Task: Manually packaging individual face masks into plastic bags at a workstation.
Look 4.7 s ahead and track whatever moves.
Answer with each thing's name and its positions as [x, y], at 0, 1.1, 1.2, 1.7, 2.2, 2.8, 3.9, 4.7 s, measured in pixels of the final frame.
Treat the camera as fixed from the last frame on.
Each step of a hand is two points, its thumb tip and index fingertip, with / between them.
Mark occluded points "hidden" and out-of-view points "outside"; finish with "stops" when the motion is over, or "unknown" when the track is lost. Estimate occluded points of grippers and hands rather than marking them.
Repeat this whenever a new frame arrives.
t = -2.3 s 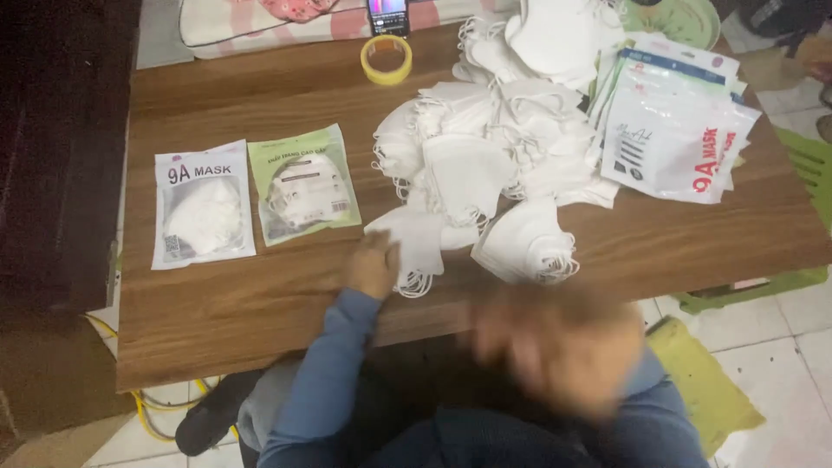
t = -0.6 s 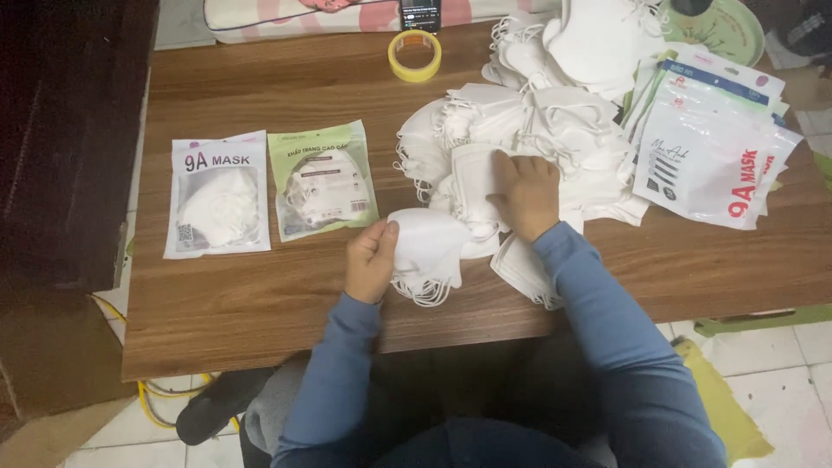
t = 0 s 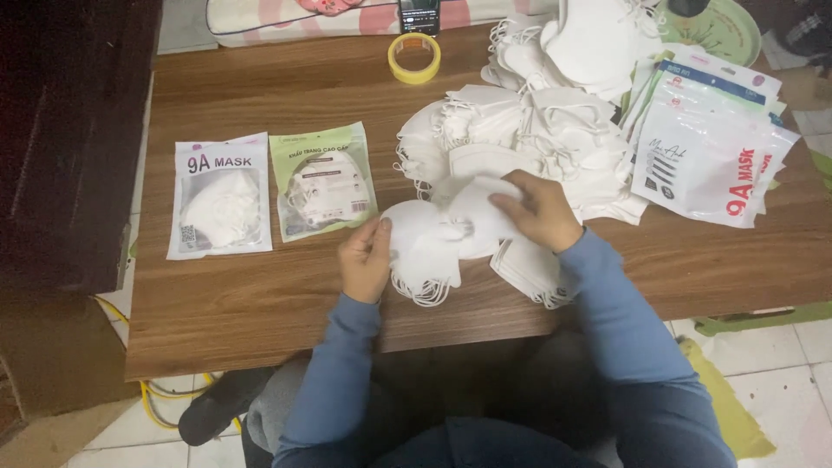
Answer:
bunch of white folded face masks: [420, 234] [396, 218] [375, 213] [348, 209] [357, 210] [428, 234] [427, 231] [457, 259]
small stack of white face masks: [426, 269] [426, 269] [426, 269] [414, 261] [468, 249] [513, 190] stops
white folded face mask: [481, 211] [489, 174] [489, 174] [489, 174] [489, 174] hidden hidden hidden
left hand: [384, 223]/[390, 217] [380, 223]/[385, 219] [352, 216]/[354, 209] [309, 218]/[317, 207] [317, 215]/[324, 207] [387, 224]/[397, 219] [399, 228]/[405, 221] [435, 250]/[439, 239]
right hand: [496, 197]/[499, 187] [481, 197]/[481, 186] [473, 207]/[471, 197] [425, 264]/[396, 203] [484, 255]/[475, 218] [524, 207]/[534, 179] [501, 212]/[502, 204] [459, 242]/[462, 239]

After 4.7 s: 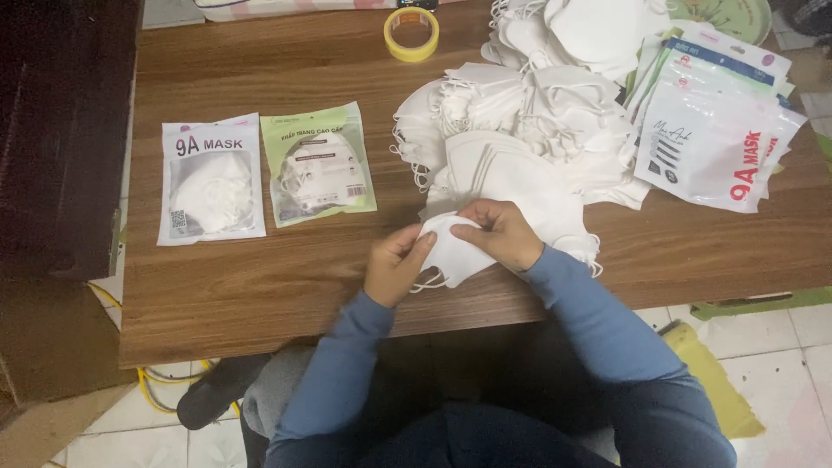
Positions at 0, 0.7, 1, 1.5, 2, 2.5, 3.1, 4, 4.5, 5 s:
bunch of white folded face masks: [452, 247] [428, 230] [421, 227] [445, 244] [444, 243] [431, 232] [422, 230] [440, 241] [427, 231] [414, 224]
left hand: [430, 238]/[434, 227] [400, 222]/[406, 214] [396, 220]/[402, 213] [413, 225]/[419, 218] [420, 233]/[424, 222] [401, 223]/[406, 213] [400, 221]/[405, 211] [427, 237]/[421, 206] [403, 226]/[417, 212] [405, 223]/[409, 211]
right hand: [455, 230]/[457, 226] [519, 187]/[523, 172] [527, 179]/[527, 173] [459, 229]/[464, 220] [461, 222]/[462, 215] [527, 179]/[529, 166] [480, 217]/[479, 209] [450, 227]/[455, 212] [520, 179]/[529, 163] [486, 208]/[486, 196]

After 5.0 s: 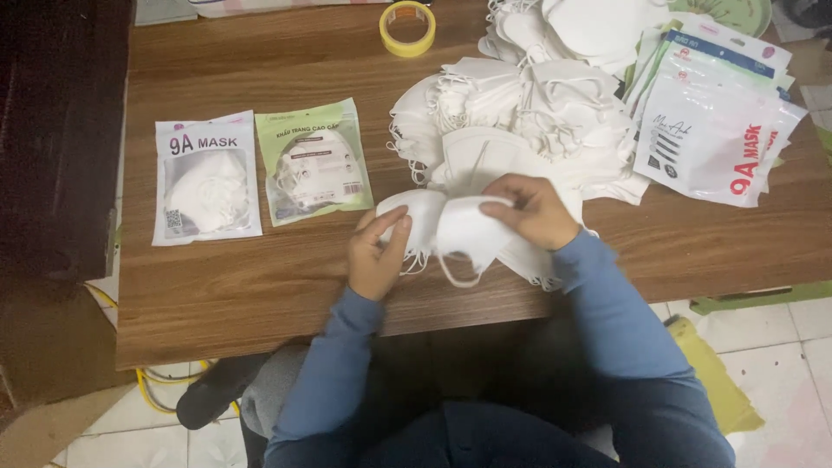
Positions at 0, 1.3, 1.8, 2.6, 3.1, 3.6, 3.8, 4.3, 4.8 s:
bunch of white folded face masks: [412, 221] [413, 225] [443, 247] [428, 235] [427, 234] [425, 233] [426, 233] [406, 226] [427, 243]
white folded face mask: hidden hidden hidden hidden hidden [505, 179] [506, 177] [495, 186] [453, 238]
left hand: [404, 219]/[407, 208] [395, 216]/[401, 214] [417, 227]/[423, 224] [406, 221]/[412, 219] [405, 220]/[413, 220] [403, 220]/[410, 219] [403, 220]/[410, 219] [391, 215]/[395, 210] [401, 221]/[408, 218]
right hand: [485, 204]/[485, 193] [503, 187]/[505, 178] [456, 222]/[456, 215] [519, 179]/[528, 149] [520, 178]/[525, 166] [527, 173]/[532, 157] [535, 170]/[537, 158] [527, 168]/[531, 154] [469, 219]/[465, 205]

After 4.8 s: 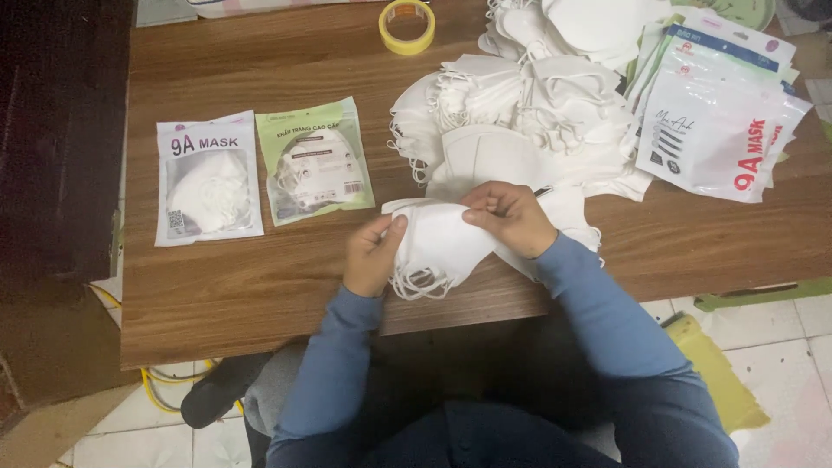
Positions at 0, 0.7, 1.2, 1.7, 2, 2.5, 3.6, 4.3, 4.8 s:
bunch of white folded face masks: [426, 242] [436, 245] [431, 245] [433, 243] [443, 249] [422, 232] [438, 242] [435, 241] [419, 237]
white folded face mask: hidden hidden hidden hidden hidden hidden [476, 163] [491, 177] [452, 222]
left hand: [399, 219]/[407, 217] [403, 221]/[414, 222] [401, 220]/[409, 220] [391, 214]/[401, 213] [424, 233]/[420, 222] [400, 227]/[408, 214] [411, 224]/[413, 223] [407, 222]/[408, 219] [398, 215]/[402, 212]
right hand: [468, 217]/[464, 203] [454, 224]/[453, 211] [452, 223]/[446, 220] [481, 207]/[482, 199] [454, 222]/[457, 214] [520, 174]/[527, 137] [498, 166]/[501, 139] [516, 160]/[520, 154] [474, 201]/[474, 193]

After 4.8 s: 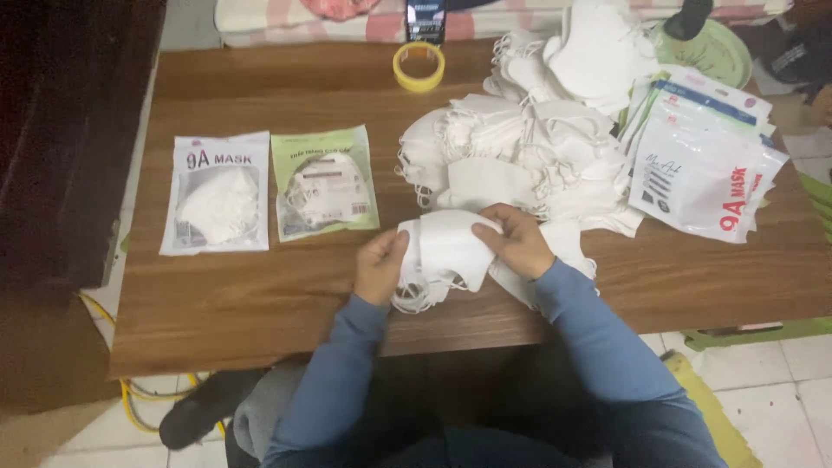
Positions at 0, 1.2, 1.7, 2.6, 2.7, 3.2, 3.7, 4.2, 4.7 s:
bunch of white folded face masks: [422, 257] [421, 248] [424, 259] [401, 237] [400, 238] [397, 237] [401, 236] [404, 239] [407, 239]
white folded face mask: [487, 182] [485, 190] [446, 237] hidden hidden hidden hidden hidden hidden
white folded face mask: hidden hidden [469, 190] [469, 190] [469, 190] [496, 210] [494, 194] [494, 197] [492, 201]
left hand: [404, 236]/[407, 233] [388, 229]/[395, 224] [397, 233]/[405, 228] [360, 219]/[368, 211] [361, 219]/[370, 212] [359, 218]/[349, 194] [368, 224]/[375, 213] [371, 226]/[380, 215] [381, 227]/[385, 216]
right hand: [477, 226]/[477, 219] [513, 180]/[516, 170] [467, 222]/[468, 217] [478, 217]/[500, 180] [476, 220]/[500, 177] [535, 190]/[533, 182] [500, 208]/[516, 169] [517, 207]/[523, 174] [516, 199]/[518, 189]

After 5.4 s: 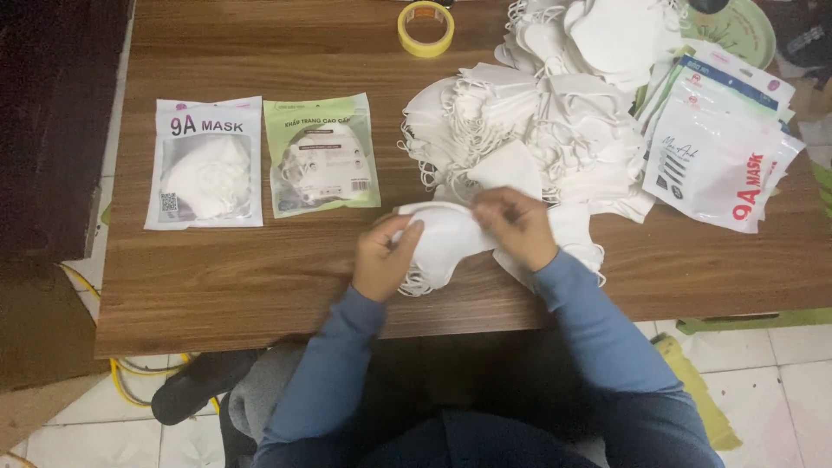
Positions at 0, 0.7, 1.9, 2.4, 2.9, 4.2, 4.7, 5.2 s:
bunch of white folded face masks: [439, 242] [427, 234] [431, 234] [427, 234] [433, 243] [382, 211] [416, 226] [416, 226]
white folded face mask: [507, 169] [496, 182] hidden hidden hidden hidden hidden hidden
white folded face mask: hidden hidden [509, 177] [504, 166] [456, 236] hidden hidden hidden
left hand: [420, 227]/[424, 220] [399, 214]/[404, 213] [397, 214]/[404, 212] [395, 215]/[395, 202] [410, 219]/[416, 210] [338, 192]/[339, 188] [382, 204]/[389, 203] [383, 205]/[391, 203]
right hand: [475, 211]/[472, 206] [524, 190]/[532, 168] [520, 202]/[539, 184] [533, 176]/[538, 165] [475, 221]/[477, 208] [516, 191]/[528, 165] [521, 194]/[531, 177] [528, 191]/[532, 185]

